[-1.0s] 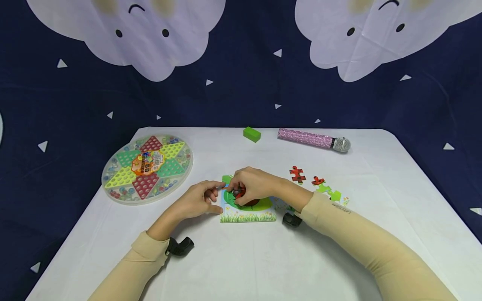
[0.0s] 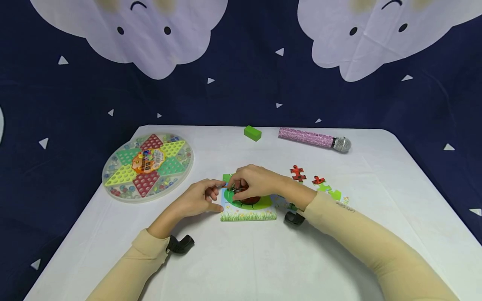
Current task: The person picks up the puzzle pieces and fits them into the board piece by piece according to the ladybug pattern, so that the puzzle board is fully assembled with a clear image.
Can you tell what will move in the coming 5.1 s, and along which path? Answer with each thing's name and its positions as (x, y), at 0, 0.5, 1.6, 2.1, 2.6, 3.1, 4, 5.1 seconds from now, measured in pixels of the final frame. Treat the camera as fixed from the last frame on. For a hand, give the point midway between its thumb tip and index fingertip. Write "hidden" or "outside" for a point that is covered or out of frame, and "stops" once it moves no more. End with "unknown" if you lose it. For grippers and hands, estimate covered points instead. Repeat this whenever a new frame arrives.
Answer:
red spotted puzzle piece: (298, 173) hidden (298, 175) (298, 175) (298, 174) (298, 173) (284, 176) (257, 192)
right hand: (231, 194) (259, 173) (297, 175) (299, 176) (300, 175) (299, 174) (287, 177) (260, 194)

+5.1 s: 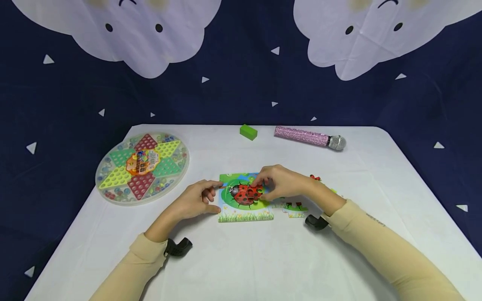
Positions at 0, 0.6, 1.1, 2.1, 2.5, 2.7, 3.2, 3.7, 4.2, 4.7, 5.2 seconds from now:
right hand: (257, 194) (250, 200) (248, 200) (246, 201) (246, 200) (245, 200) (246, 200) (245, 199) (246, 200) (254, 184) (291, 170)

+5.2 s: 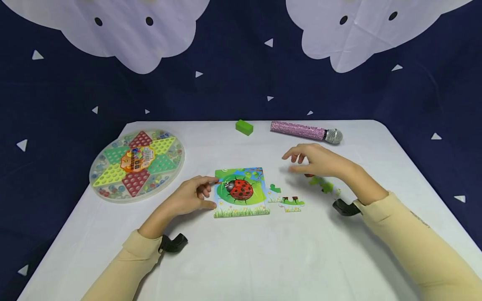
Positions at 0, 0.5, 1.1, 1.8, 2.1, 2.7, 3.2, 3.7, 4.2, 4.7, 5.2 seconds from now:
red and green puzzle piece: (313, 178) (313, 178) (313, 176) (311, 173) (308, 171) (307, 170) (307, 171) (307, 171) (298, 170) (284, 173) (264, 185)
right hand: (287, 165) (309, 172) (311, 179) (309, 176) (306, 174) (306, 173) (307, 173) (308, 174) (301, 172) (287, 175) (267, 187)

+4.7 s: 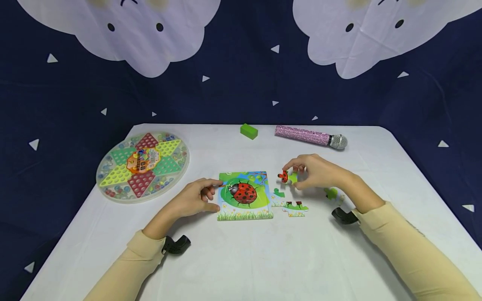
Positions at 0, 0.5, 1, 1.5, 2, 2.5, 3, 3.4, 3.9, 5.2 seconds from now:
red and green puzzle piece: (288, 177) (268, 188) (259, 193) stops
right hand: (291, 179) (271, 190) (260, 195) (259, 196) (259, 197) (259, 196) (259, 190) (271, 187) (276, 196) (277, 199)

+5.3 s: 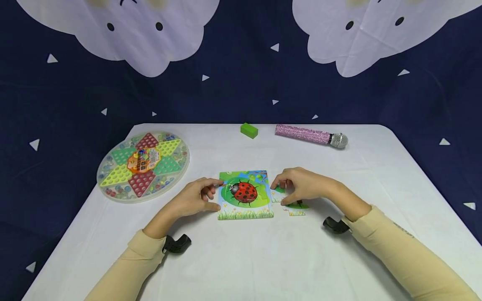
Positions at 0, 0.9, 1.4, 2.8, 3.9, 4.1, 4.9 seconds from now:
white and green corner puzzle piece: (279, 196) (280, 193) (268, 192) (230, 207) (228, 208) stops
right hand: (278, 199) (280, 195) (268, 193) (232, 210) (230, 213) (230, 213) (252, 199)

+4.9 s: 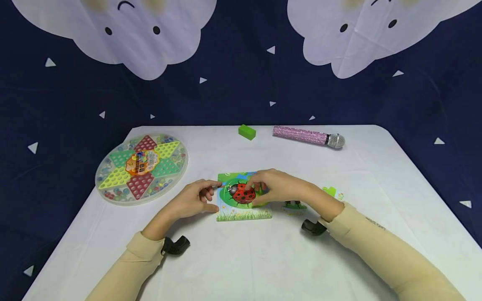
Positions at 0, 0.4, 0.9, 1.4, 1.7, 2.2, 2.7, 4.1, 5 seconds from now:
puzzle piece with ladybug legs and grass: (294, 208) (294, 208) (294, 208) (294, 209) (293, 210) (274, 204) (250, 207) (244, 210) (244, 211)
right hand: (250, 199) (274, 198) (291, 209) (294, 213) (294, 213) (274, 207) (250, 210) (243, 209) (288, 185)

